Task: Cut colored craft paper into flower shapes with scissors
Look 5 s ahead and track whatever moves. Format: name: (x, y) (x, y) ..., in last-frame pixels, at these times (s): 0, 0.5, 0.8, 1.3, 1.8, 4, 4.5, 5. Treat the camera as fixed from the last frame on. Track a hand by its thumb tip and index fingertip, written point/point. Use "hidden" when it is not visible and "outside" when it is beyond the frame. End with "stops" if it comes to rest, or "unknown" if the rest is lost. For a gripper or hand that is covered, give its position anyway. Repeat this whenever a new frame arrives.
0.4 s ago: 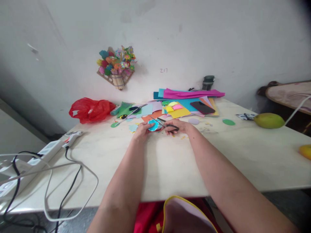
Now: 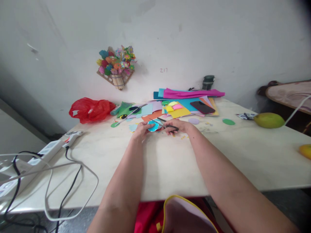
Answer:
small turquoise paper cutout: (153, 126) (154, 126) (154, 124) (154, 122) (154, 122) (150, 119) stops
black-handled scissors: (165, 125) (165, 126) (164, 124) (162, 123) (161, 124) (155, 123) stops
left hand: (156, 125)/(154, 125) (156, 125)/(154, 126) (156, 123)/(154, 124) (155, 120)/(152, 121) (155, 119)/(152, 121) (151, 117)/(149, 123) stops
right hand: (163, 132)/(164, 131) (163, 133)/(164, 132) (162, 130)/(163, 130) (159, 125)/(162, 127) (158, 125)/(161, 128) (150, 126)/(155, 129) stops

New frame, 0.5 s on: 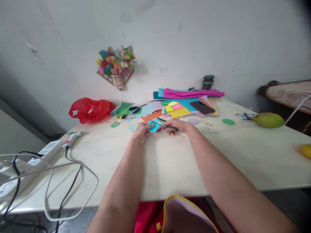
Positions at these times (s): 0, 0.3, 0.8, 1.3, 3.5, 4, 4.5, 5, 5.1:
small turquoise paper cutout: (154, 126) (154, 124) (154, 122) (153, 122) (150, 119) stops
black-handled scissors: (165, 126) (164, 124) (162, 123) (161, 124) (155, 123) stops
left hand: (156, 125)/(154, 126) (156, 123)/(154, 124) (155, 120)/(152, 121) (155, 119)/(152, 121) (151, 117)/(149, 123) (151, 117)/(149, 124) (150, 117)/(148, 122) stops
right hand: (163, 133)/(164, 132) (162, 130)/(163, 130) (159, 125)/(162, 127) (158, 124)/(161, 127) (150, 126)/(155, 129) stops

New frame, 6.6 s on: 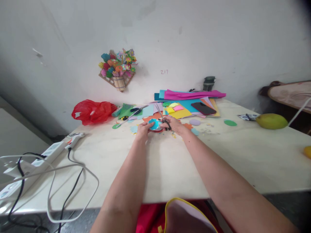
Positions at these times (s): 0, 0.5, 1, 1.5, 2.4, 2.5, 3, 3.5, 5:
left hand: (156, 122)/(153, 124) (158, 123)/(155, 125) (159, 123)/(155, 125) (159, 123)/(156, 125) (157, 123)/(154, 124) (157, 123)/(155, 124) (158, 125)/(156, 125) (161, 129)/(159, 128) (155, 121)/(151, 123)
right hand: (159, 126)/(161, 123) (161, 122)/(163, 118) (160, 123)/(161, 118) (160, 123)/(160, 119) (161, 119)/(164, 119) (160, 122)/(163, 122) (162, 125)/(164, 122) (160, 127)/(160, 120) (160, 128)/(165, 130)

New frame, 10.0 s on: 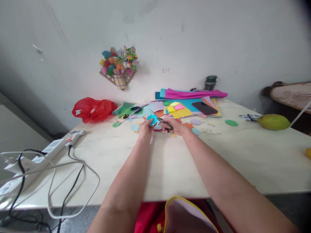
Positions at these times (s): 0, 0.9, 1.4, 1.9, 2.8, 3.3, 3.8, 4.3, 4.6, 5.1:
small turquoise paper cutout: (152, 120) (151, 118) (150, 117) (149, 118) (149, 118) (149, 120) (154, 122) (159, 126) (158, 125) (155, 122)
black-handled scissors: (161, 121) (157, 121) (156, 122) (155, 123) (156, 123) (157, 123) (166, 116) stops
left hand: (153, 118)/(150, 120) (151, 117)/(149, 122) (151, 116)/(149, 123) (151, 116)/(149, 123) (150, 117)/(147, 120) (150, 117)/(147, 120) (156, 120)/(153, 121) (161, 126)/(158, 125) (159, 124)/(157, 124) (157, 121)/(154, 122)
right hand: (160, 125)/(163, 127) (153, 123)/(157, 126) (151, 123)/(155, 126) (150, 122)/(154, 125) (150, 126)/(155, 126) (151, 127)/(154, 127) (158, 118)/(163, 117) (161, 122)/(162, 117) (161, 121)/(162, 116) (158, 119)/(162, 116)

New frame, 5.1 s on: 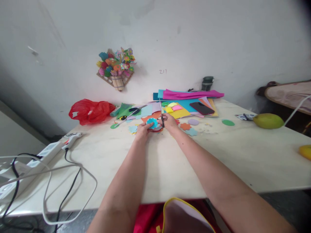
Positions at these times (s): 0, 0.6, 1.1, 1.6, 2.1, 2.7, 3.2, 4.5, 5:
black-handled scissors: (162, 116) (160, 122) (160, 123) stops
right hand: (156, 120)/(159, 117) (158, 122)/(161, 128) (157, 126)/(161, 130) (156, 127)/(160, 129) (156, 126)/(160, 129) (156, 127)/(160, 128) (157, 126)/(160, 129) (156, 129)/(160, 130) (156, 130)/(159, 131)

